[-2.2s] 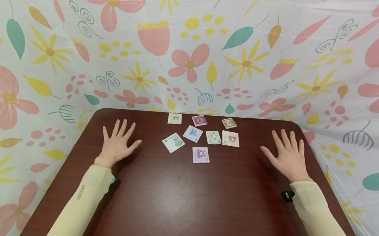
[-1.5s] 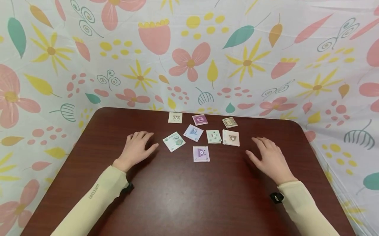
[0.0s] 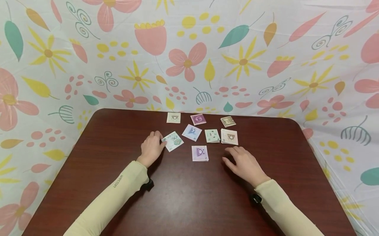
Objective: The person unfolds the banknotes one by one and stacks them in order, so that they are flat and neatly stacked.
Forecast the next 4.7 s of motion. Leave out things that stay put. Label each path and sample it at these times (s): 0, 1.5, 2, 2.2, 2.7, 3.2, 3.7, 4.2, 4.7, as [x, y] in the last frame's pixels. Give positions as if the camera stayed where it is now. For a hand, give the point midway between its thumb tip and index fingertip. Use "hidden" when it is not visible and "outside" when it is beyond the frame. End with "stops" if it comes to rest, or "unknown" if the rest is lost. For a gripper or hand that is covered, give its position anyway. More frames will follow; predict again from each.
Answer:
green 50 banknote: [172, 141] [174, 149] [190, 163] [196, 169] [198, 172] stops
left hand: [170, 141] [169, 146] [186, 155] [192, 159] [192, 162] [188, 164] [188, 165] [188, 166] [189, 168]
right hand: [230, 155] [232, 154] [219, 155] [214, 156] [217, 166] [224, 165] [223, 167] stops

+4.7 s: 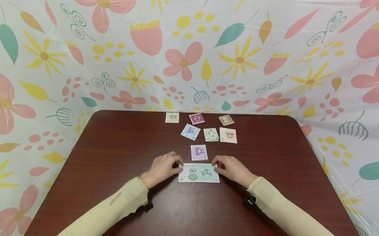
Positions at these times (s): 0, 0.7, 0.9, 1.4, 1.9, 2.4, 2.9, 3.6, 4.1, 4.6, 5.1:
right hand: [220, 167] [221, 168] [221, 168] [221, 168] [222, 168] [223, 165] [233, 149] [240, 131] [239, 133] [241, 132] [244, 134]

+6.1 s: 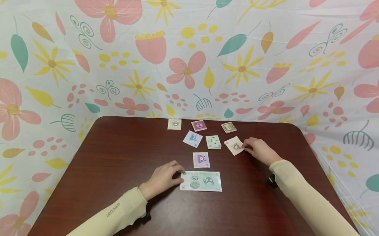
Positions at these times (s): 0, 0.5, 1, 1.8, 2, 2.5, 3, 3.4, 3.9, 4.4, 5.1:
pinkish-brown 20 banknote: [235, 146] [238, 145] [238, 145] [222, 157] [217, 160] [211, 167] [204, 172] [202, 171] [203, 170] [203, 169] [202, 173]
left hand: [190, 176] [190, 177] [190, 177] [190, 177] [190, 178] [191, 176] [198, 173] stops
right hand: [250, 149] [254, 147] [255, 150] [239, 162] [235, 166] [226, 175] [220, 179] [218, 179] [218, 179] [217, 178] [218, 172]

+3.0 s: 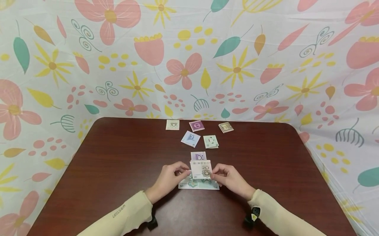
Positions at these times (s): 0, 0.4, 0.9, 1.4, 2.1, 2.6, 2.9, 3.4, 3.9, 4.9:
pinkish-brown 20 banknote: [201, 170] [200, 169] [200, 168] [200, 167] [199, 172] [199, 176] [199, 171] [200, 168] [199, 177] [199, 179]
left hand: [196, 172] [197, 172] [197, 172] [197, 171] [196, 173] [197, 176] [191, 174] [187, 171] [187, 177] [188, 179]
right hand: [217, 177] [215, 177] [215, 177] [214, 176] [215, 170] [213, 169] [220, 168] [223, 167] [222, 177] [221, 178]

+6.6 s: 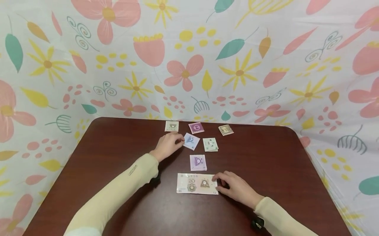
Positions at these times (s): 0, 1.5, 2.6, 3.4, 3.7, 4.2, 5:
blue 10 banknote: [190, 142] [188, 143] [181, 146] [180, 149] [184, 154] [193, 167] [198, 175]
left hand: [190, 142] [190, 139] [179, 144] [178, 151] [182, 158] [190, 171] [195, 179]

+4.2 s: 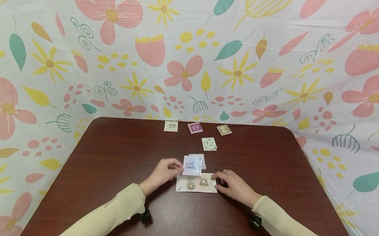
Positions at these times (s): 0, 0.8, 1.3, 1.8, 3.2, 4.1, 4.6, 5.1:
blue 10 banknote: [192, 165] [197, 173] [197, 173] [196, 171] [199, 175] [198, 168] [198, 172] [197, 183]
left hand: [189, 170] [195, 177] [194, 177] [193, 176] [189, 166] [186, 166] [185, 168] [185, 181]

